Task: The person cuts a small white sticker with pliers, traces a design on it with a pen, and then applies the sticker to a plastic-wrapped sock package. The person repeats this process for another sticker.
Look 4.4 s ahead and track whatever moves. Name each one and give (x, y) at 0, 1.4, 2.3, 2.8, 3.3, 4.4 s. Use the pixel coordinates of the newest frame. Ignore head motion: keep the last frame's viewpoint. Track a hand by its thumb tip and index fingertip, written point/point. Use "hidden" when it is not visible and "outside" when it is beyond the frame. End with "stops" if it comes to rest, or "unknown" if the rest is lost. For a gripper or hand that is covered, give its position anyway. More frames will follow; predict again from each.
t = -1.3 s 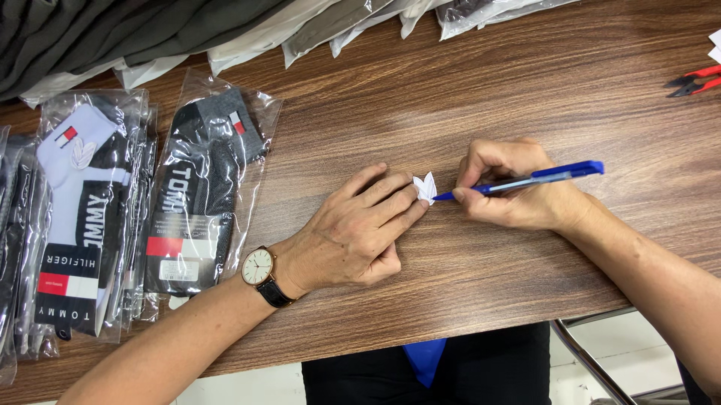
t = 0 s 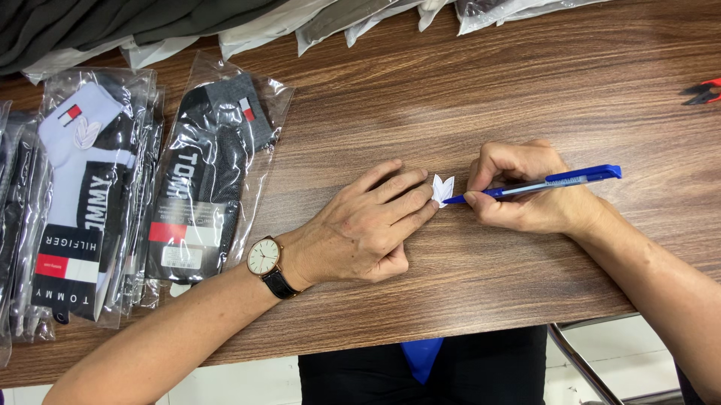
right hand: (468, 202)/(484, 197) (465, 202)/(481, 195) (470, 192)/(487, 186) (473, 182)/(489, 180) (470, 189)/(487, 186) (466, 182)/(481, 179)

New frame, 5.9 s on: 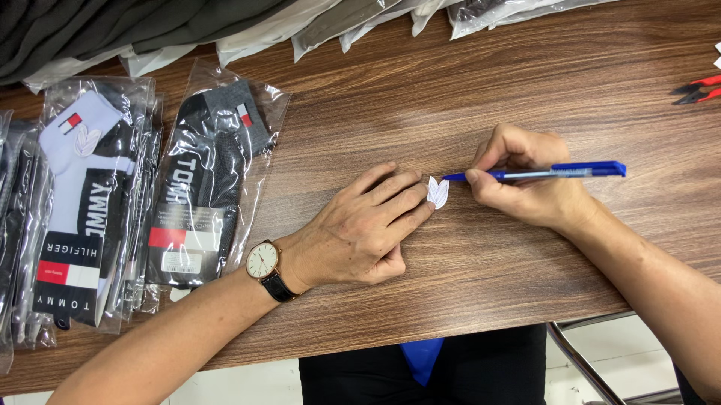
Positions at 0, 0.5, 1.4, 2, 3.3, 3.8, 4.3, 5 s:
blue ballpoint pen: (535, 173) (535, 171) (539, 169) (521, 175) (522, 142) (479, 147) stops
dark gray Tommy sock package: (213, 182) (213, 182) (213, 182) (213, 182) (213, 182) (213, 182) (213, 182) (256, 275)
left hand: (392, 244)/(430, 204) (399, 239)/(437, 200) (398, 236)/(436, 201) (397, 238)/(437, 201) (403, 230)/(435, 191) (405, 214)/(409, 196) (414, 230)/(405, 224) (274, 403)/(266, 392)
right hand: (469, 178)/(485, 175) (469, 180)/(483, 178) (472, 179)/(487, 177) (459, 184)/(473, 179) (507, 127)/(489, 110) (495, 145)/(479, 131) (437, 207)/(436, 190) (403, 275)/(382, 233)

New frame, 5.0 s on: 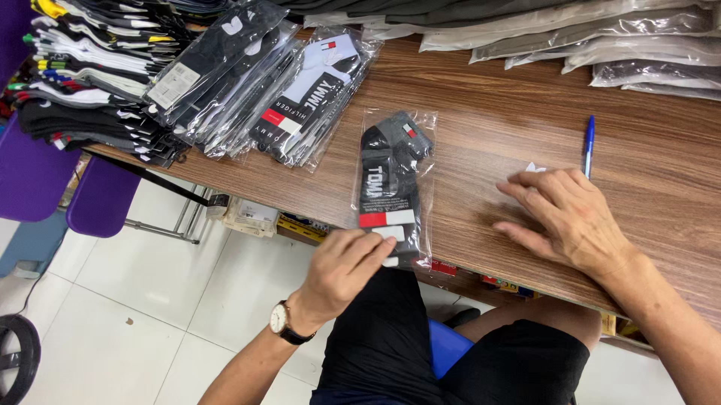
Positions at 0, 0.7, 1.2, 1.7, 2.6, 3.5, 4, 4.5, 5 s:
white leaf-shaped sticker: (535, 169) (535, 169) (535, 169) (535, 169) (535, 169) (557, 254) (546, 269) (535, 284) (470, 266)
dark gray Tommy sock package: (393, 188) (427, 170) (435, 172) (449, 170) (440, 174) (436, 170) (444, 119) (402, 182) (407, 173)
left hand: (381, 259)/(391, 237) (327, 125)/(310, 94) (463, 213)/(487, 168) (464, 214)/(491, 173) (463, 223)/(497, 185) (498, 262)/(509, 202) (551, 180)/(507, 137) (450, 248)/(450, 232) (452, 236)/(462, 215)
right hand: (501, 227)/(503, 184) (519, 235)/(514, 215) (506, 209)/(515, 180) (518, 216)/(525, 197) (499, 253)/(497, 236) (547, 297)/(556, 250) (586, 288)/(590, 275) (552, 297)/(548, 275) (491, 284)/(472, 259)

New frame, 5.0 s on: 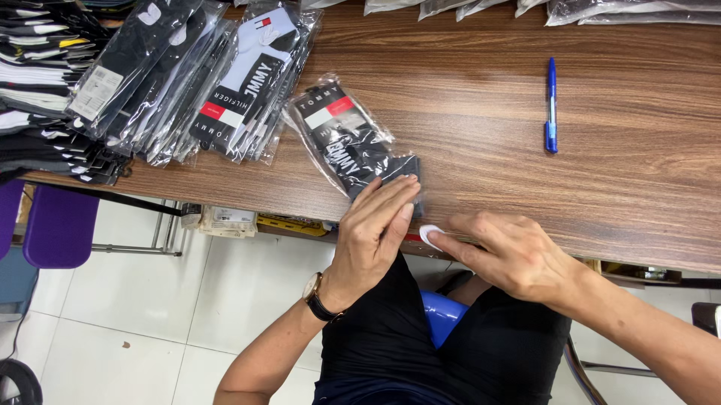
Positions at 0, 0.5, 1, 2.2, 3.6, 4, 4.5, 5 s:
white leaf-shaped sticker: (431, 236) (434, 199) (407, 180) (421, 172) hidden hidden hidden hidden
dark gray Tommy sock package: (358, 152) (370, 149) (390, 150) (404, 151) (411, 135) (411, 122) (411, 127) (423, 136)
left hand: (410, 209)/(417, 185) (424, 201)/(433, 177) (468, 229)/(471, 195) (411, 215)/(415, 185) (418, 224)/(407, 196) (410, 213)/(399, 208) (404, 208)/(394, 195) (400, 253)/(406, 215)
right hand: (457, 251)/(433, 229) (459, 223)/(440, 201) (454, 250)/(465, 246) (529, 177)/(525, 120) (459, 136)/(445, 106) (467, 198)/(469, 193) (458, 190)/(464, 174) (473, 243)/(456, 199)

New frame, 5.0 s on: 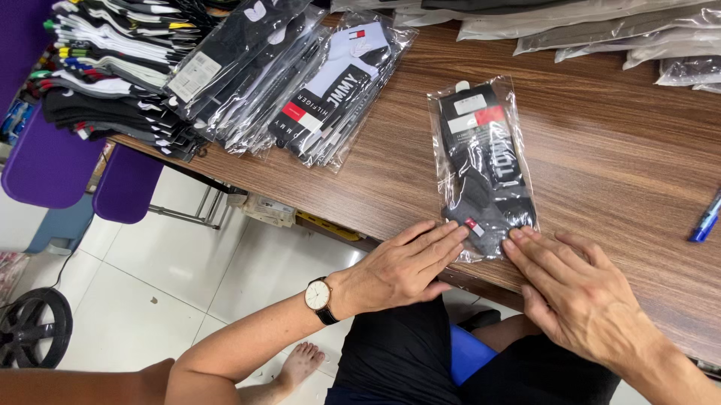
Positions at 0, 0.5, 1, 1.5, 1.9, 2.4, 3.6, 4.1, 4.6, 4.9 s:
white leaf-shaped sticker: hidden hidden (396, 65) (350, 52) (350, 86) stops
dark gray Tommy sock package: (486, 169) (485, 219) (372, 86) (340, 85) (331, 118) stops
left hand: (443, 284)/(456, 247) (459, 302)/(457, 260) (316, 152)/(292, 116) (343, 161)/(301, 116) (280, 129)/(196, 91) (244, 106)/(218, 84) unknown
right hand: (521, 289)/(511, 240) (559, 278)/(557, 252) (443, 16)/outside (389, 28)/(399, 12) (412, 43)/(420, 6) (611, 144)/(604, 102) outside outside unknown

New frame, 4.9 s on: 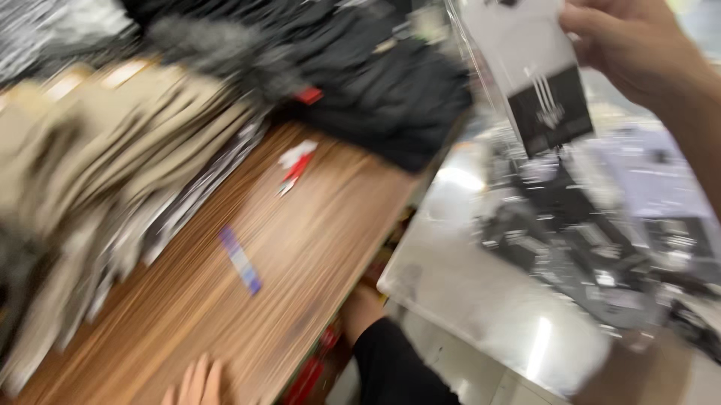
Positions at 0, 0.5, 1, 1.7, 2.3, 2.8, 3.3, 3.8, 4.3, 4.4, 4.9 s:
blue ballpoint pen: (240, 260) (240, 260) (240, 260) (240, 260) (240, 260) (240, 260) (240, 260) (233, 261) (212, 272) stops
white Adidas sock package: (530, 62) (256, 367) outside stops
red thread snips: (296, 172) (296, 172) (293, 179) (294, 201) stops
small white square sticker: hidden hidden hidden (301, 147) (281, 160) (281, 157) (269, 167) (224, 264) (145, 375) stops
left hand: (247, 352)/(214, 318) outside/(198, 400) outside outside (210, 372)/(194, 352) (199, 380)/(184, 362) (203, 378)/(188, 361) (193, 378)/(179, 359) (139, 376)/(142, 364) (137, 376)/(138, 364) (135, 382)/(130, 370)
right hand: (562, 17)/(563, 29) (231, 353)/(233, 366) (316, 175)/(288, 161) (304, 149)/(305, 144) (281, 166)/(286, 158) (280, 163)/(275, 146) (262, 170)/(269, 170) (216, 264)/(221, 261) (153, 370)/(135, 356) (153, 370)/(138, 357) (157, 367)/(134, 360)

